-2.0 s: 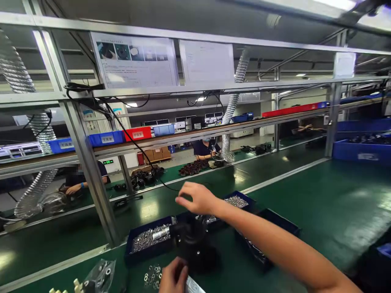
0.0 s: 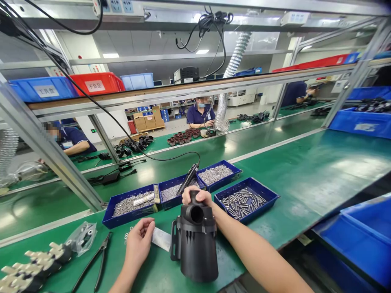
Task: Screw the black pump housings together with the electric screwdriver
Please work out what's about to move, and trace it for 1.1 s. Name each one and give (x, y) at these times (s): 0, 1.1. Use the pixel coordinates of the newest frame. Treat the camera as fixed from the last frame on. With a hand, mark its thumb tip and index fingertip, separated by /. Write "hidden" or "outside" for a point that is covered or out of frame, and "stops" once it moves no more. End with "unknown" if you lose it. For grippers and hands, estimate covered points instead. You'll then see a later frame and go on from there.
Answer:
left hand: (156, 222)/(155, 222) (158, 231)/(162, 223)
right hand: (194, 190)/(189, 201) (203, 212)/(205, 213)

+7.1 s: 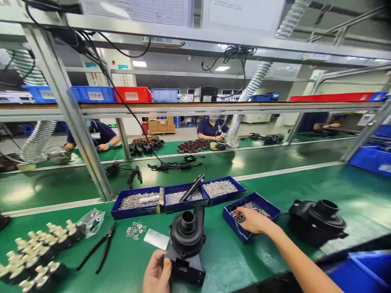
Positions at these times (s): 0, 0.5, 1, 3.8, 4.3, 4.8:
black pump housing: (186, 243) (194, 237) (194, 237) (191, 235) (192, 233) (192, 231)
handful of long silver screws: hidden (243, 211) (218, 288) hidden hidden hidden
right hand: (241, 224)/(236, 218) (237, 205)/(241, 208) outside/(212, 288) (195, 264)/(194, 250) (241, 232)/(242, 220) (208, 257)/(208, 242)

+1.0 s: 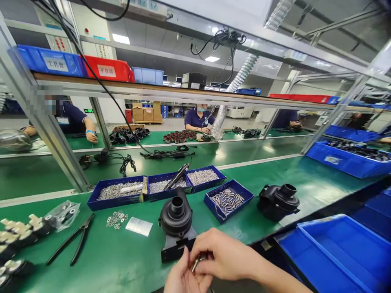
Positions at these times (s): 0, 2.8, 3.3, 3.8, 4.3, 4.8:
left hand: (190, 245)/(202, 250) (163, 222)/(159, 219) unknown
right hand: (201, 269)/(191, 264) (175, 245)/(175, 233) (219, 214)/(221, 203) (188, 238)/(189, 225) (174, 215)/(175, 204) (183, 222)/(182, 208)

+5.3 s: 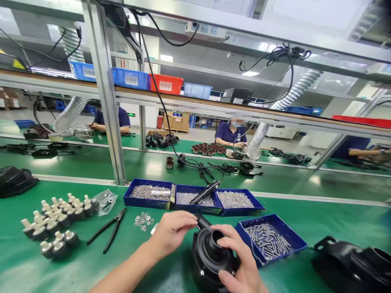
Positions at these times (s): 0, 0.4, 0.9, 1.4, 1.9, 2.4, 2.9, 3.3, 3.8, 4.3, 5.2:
black pump housing: (213, 256) (211, 255) (200, 243) (194, 234) (196, 232) (196, 231) (198, 231) (206, 238) (205, 240) (203, 239) (202, 238)
black corded electric screwdriver: (205, 193) (205, 193) (205, 193) (204, 186) (238, 201) (223, 204) (226, 200) (217, 188) (215, 189) (208, 189) (212, 195)
left hand: (193, 225)/(200, 227) (194, 235)/(207, 232) (181, 252)/(183, 208) (191, 265)/(183, 204) (190, 259)/(188, 199) (191, 259)/(184, 199) (193, 272)/(188, 203) (192, 245)/(189, 215) (194, 258)/(190, 216) (190, 270)/(191, 214) (194, 274)/(185, 206)
right hand: (223, 268)/(221, 245) (223, 266)/(220, 244) (220, 201)/(218, 195) (202, 175)/(203, 178) (235, 186)/(236, 182) (216, 196)/(218, 189) (221, 189)/(220, 182) (206, 179)/(208, 175) (202, 180)/(204, 177) (191, 185)/(195, 179) (193, 192)/(198, 183)

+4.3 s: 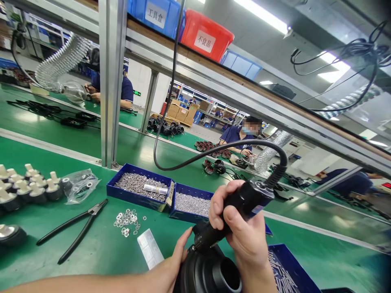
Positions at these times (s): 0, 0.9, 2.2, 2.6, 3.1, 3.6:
black pump housing: (208, 273) (205, 270) (203, 279) (193, 261) (189, 255) (186, 255)
black corded electric screwdriver: (237, 210) (264, 236) (252, 245) (306, 236) (253, 200) (247, 196)
left hand: outside/(190, 226) outside/(186, 215) outside/(195, 218) outside/(188, 214) (197, 262)/(196, 247) (194, 272)/(194, 254)
right hand: (223, 205)/(227, 193) (244, 230)/(249, 210) (234, 239)/(240, 216) (299, 237)/(300, 220) (280, 222)/(274, 209) (277, 233)/(266, 212)

